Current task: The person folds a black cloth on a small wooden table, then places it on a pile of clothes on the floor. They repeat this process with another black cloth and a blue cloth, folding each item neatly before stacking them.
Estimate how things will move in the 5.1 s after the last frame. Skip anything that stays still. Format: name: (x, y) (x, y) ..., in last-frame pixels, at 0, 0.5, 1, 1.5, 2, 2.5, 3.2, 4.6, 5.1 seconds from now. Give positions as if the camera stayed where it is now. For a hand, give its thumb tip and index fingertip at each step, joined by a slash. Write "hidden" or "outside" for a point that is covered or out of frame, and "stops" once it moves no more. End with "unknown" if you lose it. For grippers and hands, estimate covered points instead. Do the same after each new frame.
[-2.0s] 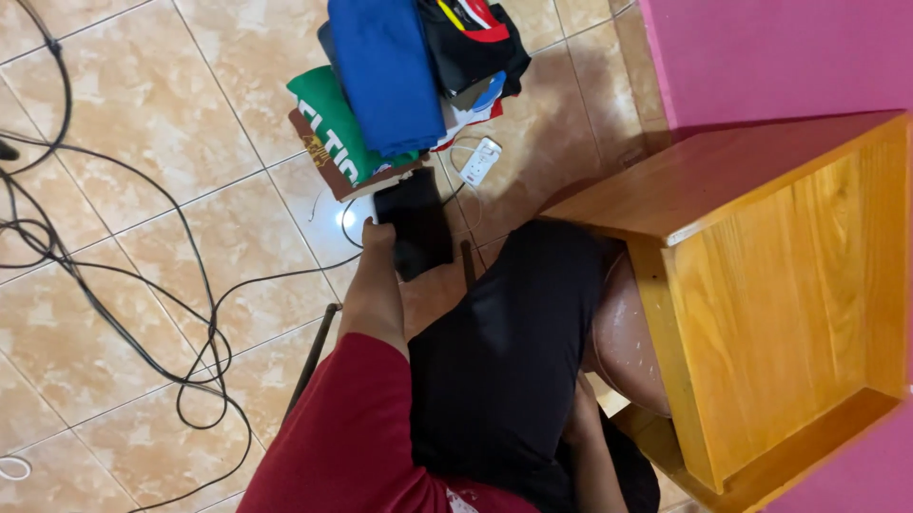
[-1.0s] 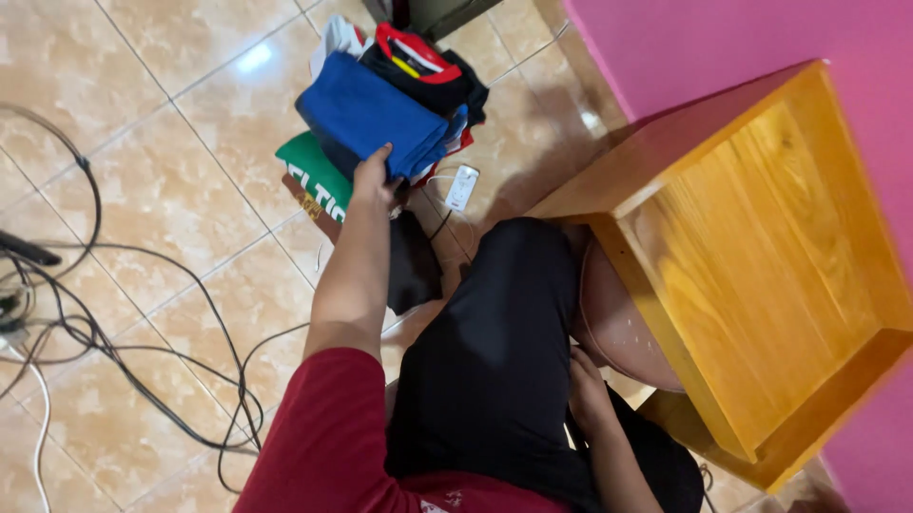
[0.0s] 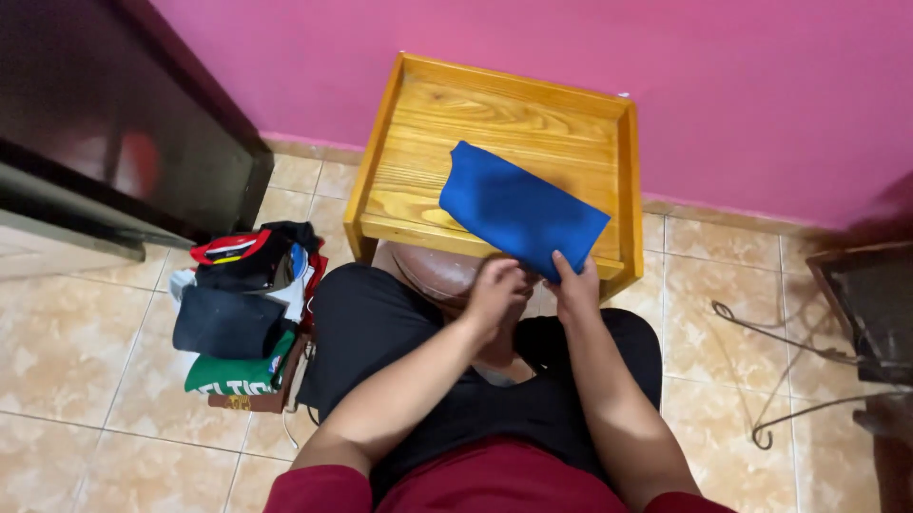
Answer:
blue cloth: (521, 211) (526, 197) (522, 205) (522, 200) (519, 208) (477, 197) (490, 183) (470, 197) (506, 223)
left hand: (519, 271)/(517, 263) (520, 174)/(527, 150) (509, 188)/(508, 166) (509, 185)/(505, 152) (487, 212)/(489, 206) (392, 153)/(398, 135) (485, 162)/(475, 161) (493, 290)/(509, 234) (480, 267)/(494, 241)
right hand: (557, 247)/(579, 243) (570, 188)/(577, 163) (515, 193)/(528, 170) (563, 187)/(590, 176) (572, 266)/(573, 251) (523, 221)/(522, 215) (512, 200)/(523, 196) (524, 235)/(538, 229) (564, 275)/(601, 251)

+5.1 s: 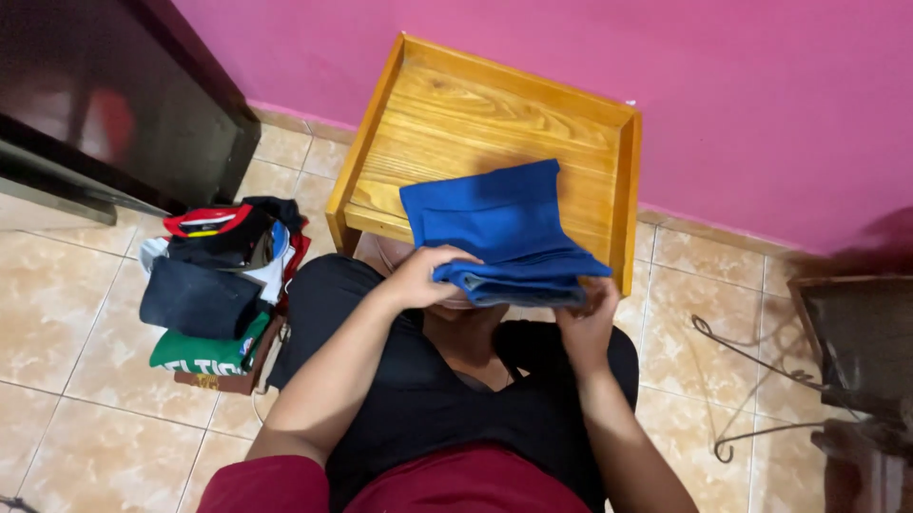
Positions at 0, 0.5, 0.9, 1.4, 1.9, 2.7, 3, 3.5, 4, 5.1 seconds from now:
blue cloth: (496, 235) (490, 214) (490, 224) (490, 224) (492, 206) (491, 180) (490, 168) (490, 152) (485, 149) (490, 155)
left hand: (464, 286)/(481, 260) (437, 202)/(417, 186) (437, 219)/(409, 183) (445, 216)/(415, 200) (469, 248)/(431, 228) (492, 217)/(474, 184) (489, 205)/(472, 172) (476, 212)/(469, 171) (445, 223)/(451, 184) (447, 215)/(452, 179)
right hand: (551, 298)/(591, 277) (538, 212)/(560, 208) (540, 239)/(553, 225) (535, 234)/(563, 225) (502, 231)/(525, 206) (501, 201)/(499, 173) (476, 161)/(489, 128) (473, 141)/(497, 110) (470, 135)/(479, 101) (471, 148)/(496, 126)

